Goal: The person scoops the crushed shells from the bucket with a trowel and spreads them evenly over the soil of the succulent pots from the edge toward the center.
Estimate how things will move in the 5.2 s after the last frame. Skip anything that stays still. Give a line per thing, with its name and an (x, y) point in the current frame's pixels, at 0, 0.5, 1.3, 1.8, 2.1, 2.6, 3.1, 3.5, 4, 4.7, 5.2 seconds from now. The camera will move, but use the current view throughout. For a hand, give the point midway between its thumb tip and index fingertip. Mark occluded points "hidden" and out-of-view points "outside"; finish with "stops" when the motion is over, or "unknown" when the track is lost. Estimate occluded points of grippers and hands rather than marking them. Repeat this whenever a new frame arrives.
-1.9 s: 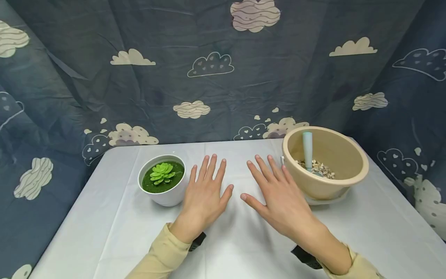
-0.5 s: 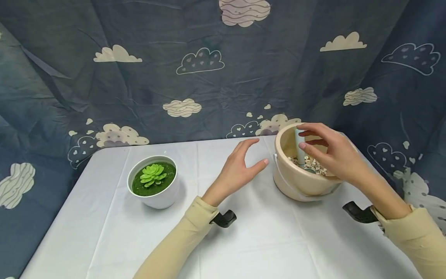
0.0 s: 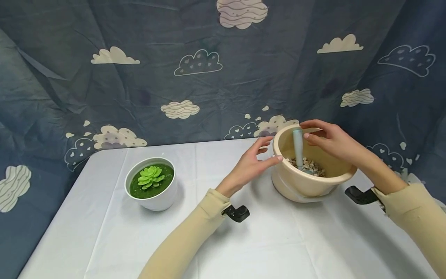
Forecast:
light blue trowel: (299, 156) (298, 156) (309, 152) (308, 145) (303, 152) (303, 154) (305, 155) (308, 157) (314, 156) (320, 147) (331, 145)
right hand: (308, 133) (303, 136) (318, 127) (327, 127) (319, 132) (317, 135) (317, 136) (319, 137) (336, 131) (349, 128) (369, 131)

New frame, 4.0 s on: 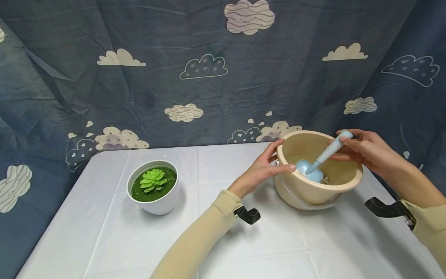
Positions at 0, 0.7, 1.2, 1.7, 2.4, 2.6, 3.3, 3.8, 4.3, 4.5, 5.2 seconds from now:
light blue trowel: (318, 162) (325, 154) (335, 151) (337, 152) (332, 151) (327, 150) (308, 149) (295, 150) (281, 148) (277, 148) (255, 152)
left hand: (295, 152) (295, 152) (295, 152) (294, 152) (280, 162) (274, 167) (253, 185) (231, 191) (217, 201) (209, 205) (178, 217)
right hand: (341, 138) (354, 135) (374, 138) (379, 143) (377, 143) (372, 142) (353, 140) (337, 140) (321, 136) (314, 135) (293, 139)

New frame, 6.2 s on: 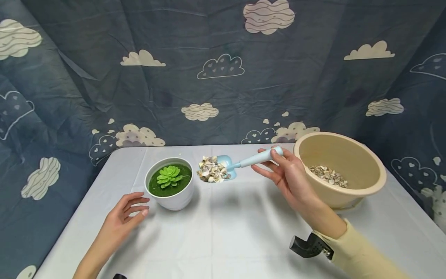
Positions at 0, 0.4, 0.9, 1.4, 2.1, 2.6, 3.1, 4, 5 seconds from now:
light blue trowel: (238, 165) (228, 168) (220, 166) (217, 162) (216, 160) (215, 159) stops
left hand: (154, 200) (154, 189) (161, 180) (167, 176) stops
right hand: (276, 149) (264, 154) (256, 154) (251, 152) (250, 149) (248, 147) stops

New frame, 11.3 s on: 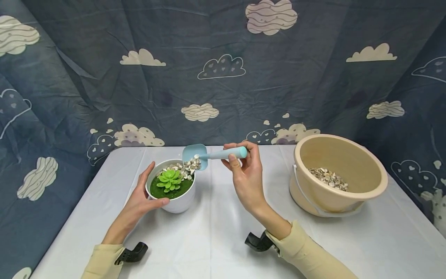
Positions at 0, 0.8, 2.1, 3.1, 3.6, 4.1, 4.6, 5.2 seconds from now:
light blue trowel: (210, 157) (208, 156) (205, 156) (206, 154) (216, 153) (226, 156) (245, 151) (268, 149)
left hand: (169, 179) (168, 179) (169, 179) (168, 179) (167, 181) (158, 190) (164, 206) (188, 216)
right hand: (238, 150) (236, 152) (232, 157) (233, 158) (249, 150) (266, 148) (287, 143) (315, 140)

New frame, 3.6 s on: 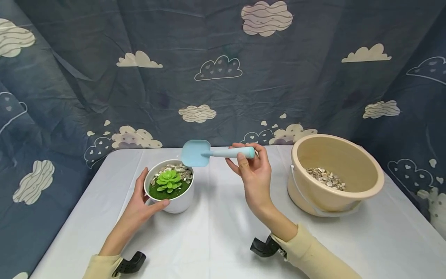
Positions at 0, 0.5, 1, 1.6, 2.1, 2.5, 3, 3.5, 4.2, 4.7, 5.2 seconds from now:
light blue trowel: (213, 153) (223, 157) (242, 152) (265, 149) (295, 148) (314, 146) (343, 140) (361, 138) (344, 148) (336, 150) (328, 150)
left hand: (165, 182) (156, 192) (162, 208) (185, 217) (213, 207) (232, 200) (252, 190) (269, 186) (292, 172) (304, 160) (309, 157)
right hand: (246, 150) (263, 148) (283, 144) (311, 140) (346, 135) (369, 132) (405, 122) (423, 116) (384, 123) (366, 125) (348, 132)

